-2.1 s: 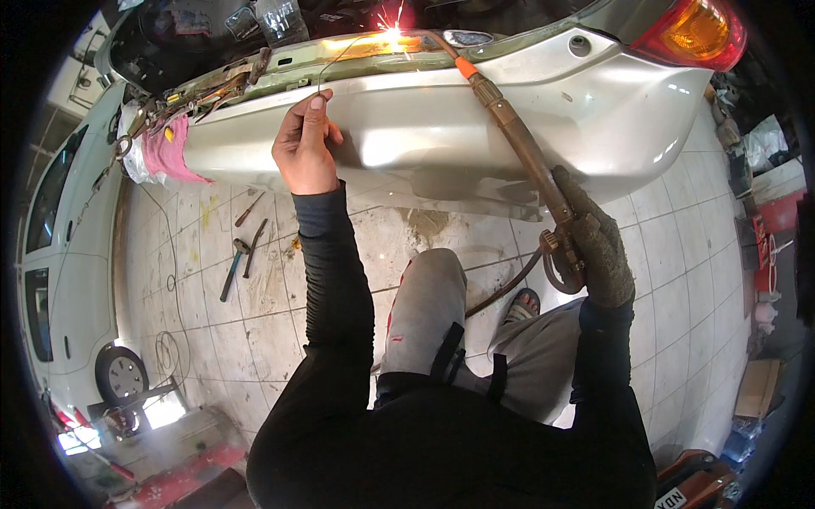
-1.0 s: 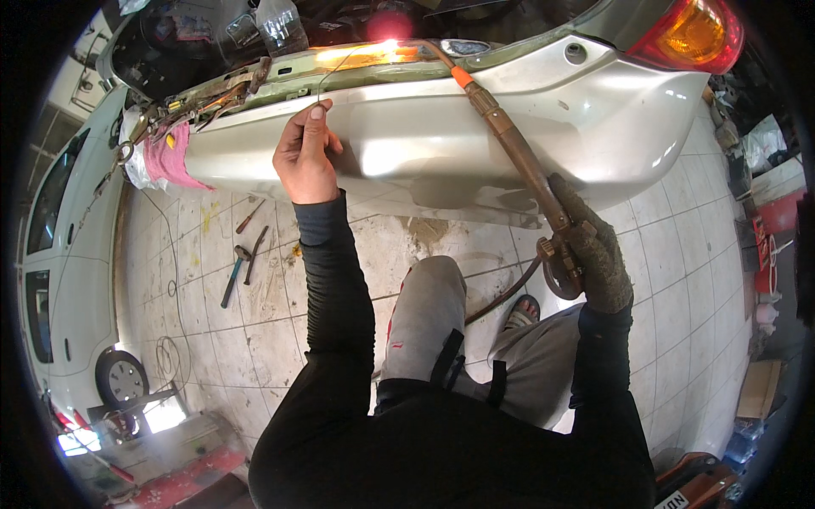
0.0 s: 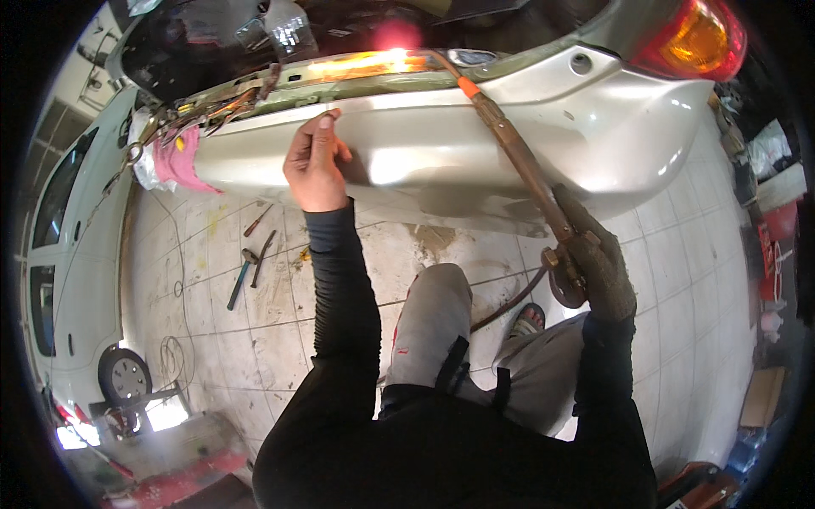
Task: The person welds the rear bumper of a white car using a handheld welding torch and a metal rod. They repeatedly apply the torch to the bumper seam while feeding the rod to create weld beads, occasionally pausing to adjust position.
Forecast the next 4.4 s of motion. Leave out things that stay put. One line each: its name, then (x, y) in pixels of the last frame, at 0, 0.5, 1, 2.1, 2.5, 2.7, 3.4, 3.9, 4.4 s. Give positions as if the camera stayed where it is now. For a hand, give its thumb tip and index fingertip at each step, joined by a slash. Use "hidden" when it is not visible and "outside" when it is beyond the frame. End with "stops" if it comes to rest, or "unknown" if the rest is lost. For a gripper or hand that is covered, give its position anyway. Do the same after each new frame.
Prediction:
gas welding torch with orange collar: (527, 165) (580, 148) (601, 157) (591, 163) (504, 70) (474, 54) (592, 84) (610, 99) (579, 115)
thin bent metal filler rod: (339, 87) (318, 81) (318, 80) (420, 136) (467, 168) (427, 157) (486, 170) (530, 181) (505, 174)
hammer with long wooden handle: (239, 98) (239, 98) (239, 98) (239, 98) (239, 98) (239, 98) (250, 84) outside (355, 82)
left hand: (325, 118)/(336, 116) (316, 121)/(325, 110) (320, 124)/(328, 113) (439, 186)/(435, 182) (460, 229)/(458, 213) (314, 228)/(313, 220) (236, 98)/(240, 78) (176, 44)/(173, 38) (339, 104)/(347, 74)
right hand: (581, 235)/(567, 194) (611, 243)/(597, 193) (633, 264)/(602, 207) (610, 263)/(596, 182) (523, 219)/(513, 139) (505, 222)/(495, 138) (646, 288)/(596, 150) (645, 235)/(598, 157) (587, 230)/(561, 188)

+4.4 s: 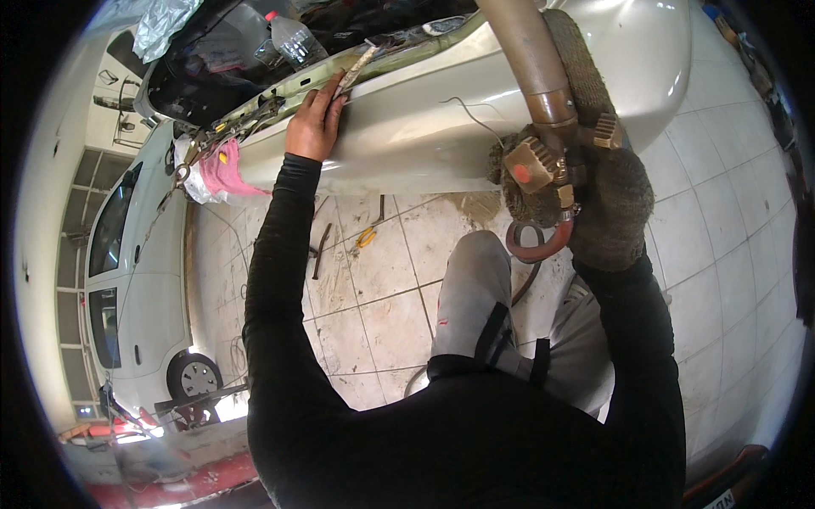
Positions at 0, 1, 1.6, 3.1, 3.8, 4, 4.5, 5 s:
gas welding torch with orange collar: (527, 45) (531, 53) (542, 36) (493, 34) (546, 87) (550, 105) (537, 124) (542, 116)
thin bent metal filler rod: (474, 117) (479, 120) (480, 114) (447, 133) (327, 99) (342, 98) stops
hammer with long wooden handle: (350, 76) (346, 73) (284, 100) (282, 131) stops
left hand: (342, 98)/(340, 71) (337, 100)/(340, 72) (285, 122)/(277, 101) (399, 133)/(414, 135) (338, 108)/(347, 109) (351, 103)/(356, 106) (351, 106)/(362, 98) (360, 110)/(335, 87)
right hand: (563, 150)/(543, 121) (567, 154)/(556, 122) (610, 147)/(569, 113) (559, 147)/(522, 96) (605, 183)/(573, 125) (590, 212)/(582, 149) (569, 221)/(572, 159) (573, 220)/(580, 157)

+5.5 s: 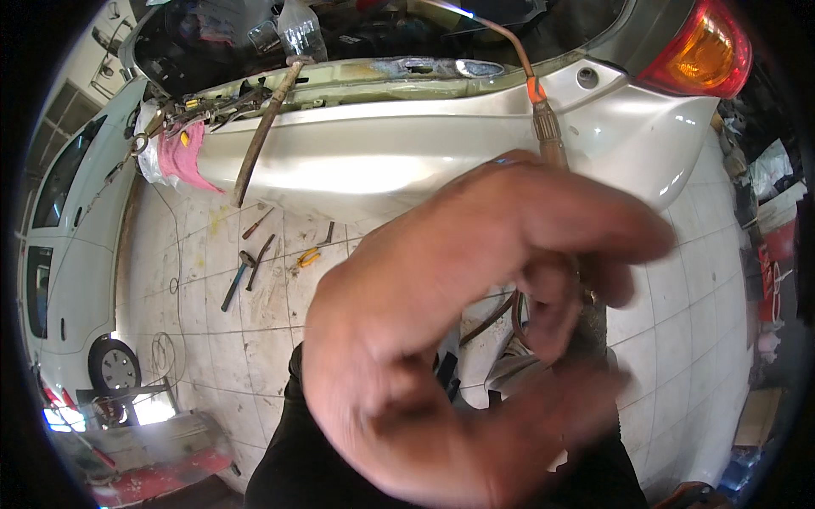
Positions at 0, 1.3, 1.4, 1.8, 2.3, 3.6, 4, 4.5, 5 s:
gas welding torch with orange collar: (553, 148) (573, 176) (571, 180) (564, 193) (540, 191) stops
left hand: (570, 254)/(601, 215) (365, 114)/(366, 108) (365, 114)/(364, 110) (367, 110)/(368, 109) (343, 114)/(349, 114) (351, 113)/(357, 114) stops
right hand: (557, 295)/(571, 239) (579, 294)/(584, 230) (578, 291)/(584, 230) (582, 298)/(583, 236) (569, 290)/(569, 232) (560, 291)/(568, 228) stops

